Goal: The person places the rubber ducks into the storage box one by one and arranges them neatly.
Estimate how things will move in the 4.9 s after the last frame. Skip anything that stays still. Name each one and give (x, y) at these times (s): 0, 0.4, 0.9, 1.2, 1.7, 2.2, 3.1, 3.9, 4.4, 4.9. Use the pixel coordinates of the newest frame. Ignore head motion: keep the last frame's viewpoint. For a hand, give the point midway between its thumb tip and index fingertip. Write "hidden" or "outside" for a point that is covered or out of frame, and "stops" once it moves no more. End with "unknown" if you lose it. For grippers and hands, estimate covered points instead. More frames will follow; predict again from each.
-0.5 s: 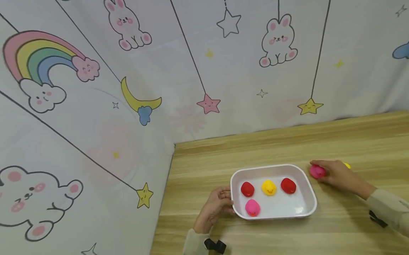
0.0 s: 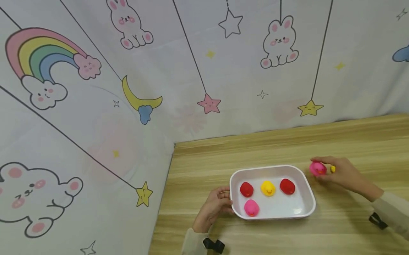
pink rubber duck: (318, 169) (309, 167) (302, 169) (294, 172) (279, 180) (270, 189) (270, 205) stops
right hand: (308, 168) (300, 166) (293, 168) (285, 172) (270, 181) (262, 190) (261, 205) (272, 198) (296, 177) (323, 169)

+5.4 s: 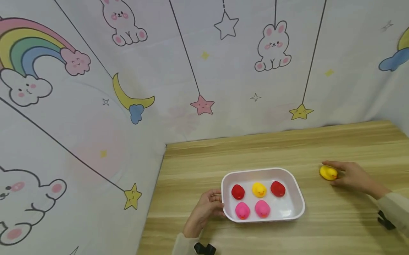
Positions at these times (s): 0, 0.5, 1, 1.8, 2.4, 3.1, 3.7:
yellow rubber duck: (328, 173) (326, 170) (317, 165) (297, 174) (282, 194) (282, 205) (282, 205)
right hand: (320, 173) (319, 170) (310, 165) (289, 174) (275, 194) (272, 203) (273, 200)

